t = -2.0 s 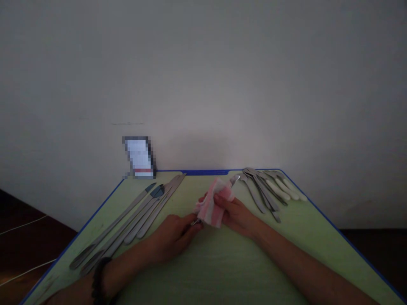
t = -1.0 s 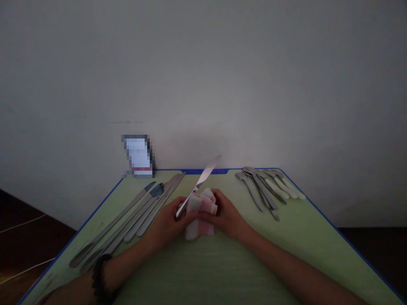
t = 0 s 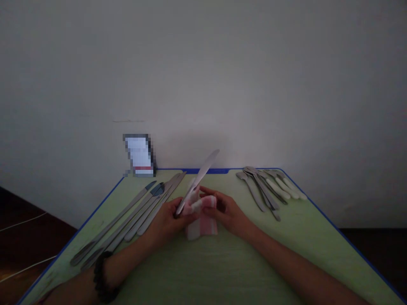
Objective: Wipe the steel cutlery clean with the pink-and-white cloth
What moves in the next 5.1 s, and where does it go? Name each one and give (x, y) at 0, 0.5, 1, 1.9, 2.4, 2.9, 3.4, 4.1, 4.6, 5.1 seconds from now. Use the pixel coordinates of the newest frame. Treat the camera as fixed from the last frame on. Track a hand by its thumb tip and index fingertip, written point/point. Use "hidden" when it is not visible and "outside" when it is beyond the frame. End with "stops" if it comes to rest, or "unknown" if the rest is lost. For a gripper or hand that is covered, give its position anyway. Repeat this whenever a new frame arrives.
steel table knife: (196, 182) (202, 183) (189, 176) (175, 175) (188, 187) (208, 186) (206, 186) (212, 204) (219, 192) (222, 209)
pink-and-white cloth: (202, 217) (201, 221) (198, 217) (200, 209) (223, 188) (202, 193) (212, 188) (224, 192) (215, 197) (213, 199)
left hand: (198, 213)/(196, 207) (201, 217)/(203, 206) (199, 212)/(195, 204) (189, 200)/(187, 202) (189, 197)/(187, 219) (199, 208)/(194, 223) (195, 207)/(195, 222) (202, 220)/(205, 231) (202, 218)/(201, 230) (204, 239)/(198, 248)

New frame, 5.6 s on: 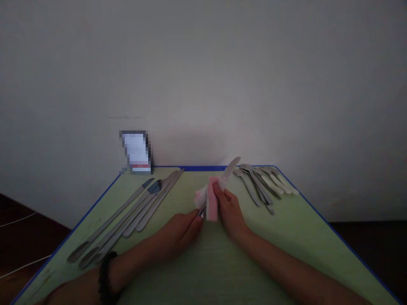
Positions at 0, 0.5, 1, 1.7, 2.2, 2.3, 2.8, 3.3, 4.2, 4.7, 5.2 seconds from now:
steel table knife: (216, 189) (214, 192) (202, 191) (199, 195) (197, 198) (198, 197) (198, 198) (196, 195) (195, 200) (194, 205) (199, 199)
pink-and-white cloth: (210, 197) (207, 199) (206, 173) (198, 176) (196, 179) (196, 179) (197, 180) (195, 177) (196, 182) (198, 184) (200, 181)
left hand: (202, 217)/(198, 232) (203, 220)/(195, 232) (200, 213)/(194, 233) (201, 210)/(199, 223) (200, 213)/(193, 232) (200, 213)/(194, 232) (201, 215)/(194, 232) (203, 219)/(194, 232) (200, 224)/(190, 240) (197, 224)/(189, 243) (201, 217)/(193, 234)
right hand: (214, 184)/(213, 198) (211, 187)/(208, 197) (212, 161)/(207, 171) (202, 165)/(198, 175) (199, 168)/(198, 181) (199, 168)/(199, 181) (198, 168)/(200, 183) (196, 166)/(197, 181) (201, 169)/(200, 184) stops

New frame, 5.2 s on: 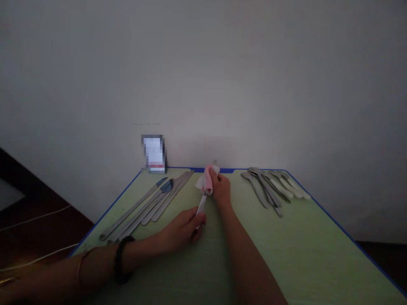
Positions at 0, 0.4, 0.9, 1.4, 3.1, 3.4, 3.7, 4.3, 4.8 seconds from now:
steel table knife: (205, 195) (207, 192) (204, 194) (204, 194) (205, 193) (199, 191) (197, 191) (201, 193) (197, 194)
pink-and-white cloth: (207, 180) (209, 178) (207, 179) (208, 179) (208, 174) (200, 180) (196, 177) (203, 175) (196, 181)
left hand: (206, 211)/(199, 226) (207, 209)/(203, 224) (204, 210)/(201, 224) (204, 211)/(201, 225) (207, 217)/(195, 242) (205, 206)/(204, 224) (204, 206)/(199, 229) (206, 212)/(194, 242) (205, 210)/(195, 234)
right hand: (209, 169)/(210, 183) (213, 166)/(211, 180) (212, 167)/(210, 181) (212, 168)/(210, 181) (211, 163)/(206, 171) (200, 169)/(199, 178) (196, 167)/(197, 180) (205, 164)/(202, 175) (195, 171)/(201, 184)

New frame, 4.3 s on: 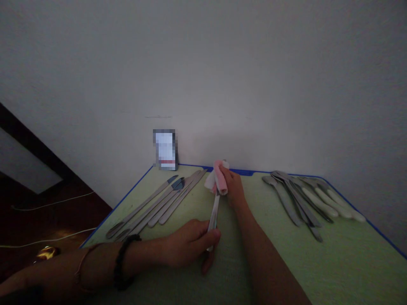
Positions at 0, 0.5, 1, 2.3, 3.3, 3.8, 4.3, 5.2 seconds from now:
steel table knife: (217, 202) (211, 201) (219, 195) (219, 198) (221, 192) (225, 186) (215, 190) (218, 201)
pink-and-white cloth: (218, 178) (211, 184) (220, 176) (222, 175) hidden hidden (215, 175) (216, 184)
left hand: (223, 229)/(207, 264) (221, 224)/(208, 252) (222, 221)/(220, 237) (222, 228)/(220, 245) (223, 221)/(219, 238) (223, 219)/(219, 242) (220, 209)/(218, 225) (229, 222)/(216, 240)
right hand: (221, 165)/(217, 177) (209, 172)/(216, 188) (222, 165)/(222, 178) (224, 165)/(218, 175) unknown

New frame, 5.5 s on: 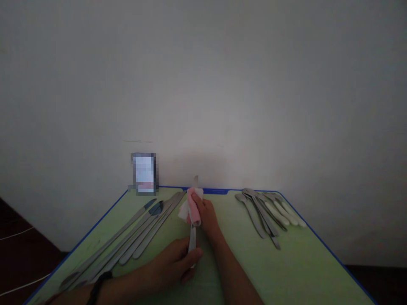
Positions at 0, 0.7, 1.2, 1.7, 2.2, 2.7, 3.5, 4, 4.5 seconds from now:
left hand: (204, 245)/(192, 265) (204, 278)/(199, 270) (202, 252)/(195, 264) (202, 259)/(191, 278) (200, 255)/(189, 278) (202, 262)/(188, 281) (204, 267)/(189, 283) (203, 265)/(189, 283) (202, 261)/(190, 279)

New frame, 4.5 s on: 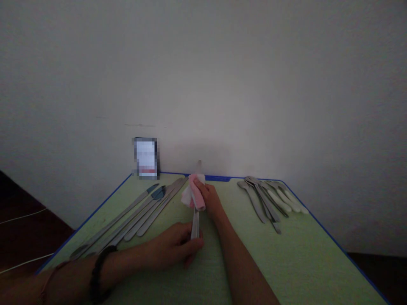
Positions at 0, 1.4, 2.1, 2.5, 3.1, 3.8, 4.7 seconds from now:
steel table knife: (197, 205) (198, 206) (197, 207) (197, 207) (196, 207) (197, 208) (206, 213)
pink-and-white cloth: (195, 191) (195, 190) (195, 190) (195, 190) (195, 191) (194, 190) (217, 185)
left hand: (204, 240)/(193, 255) (205, 245)/(192, 256) (205, 247)/(192, 256) (205, 247)/(193, 255) (205, 246)/(193, 255) (205, 247)/(192, 258) (199, 251)/(187, 267)
right hand: (194, 180)/(197, 194) (196, 178)/(197, 192) (196, 178)/(197, 192) (195, 178)/(197, 192) (195, 177)/(197, 193) (195, 178)/(197, 193) (222, 171)/(215, 176)

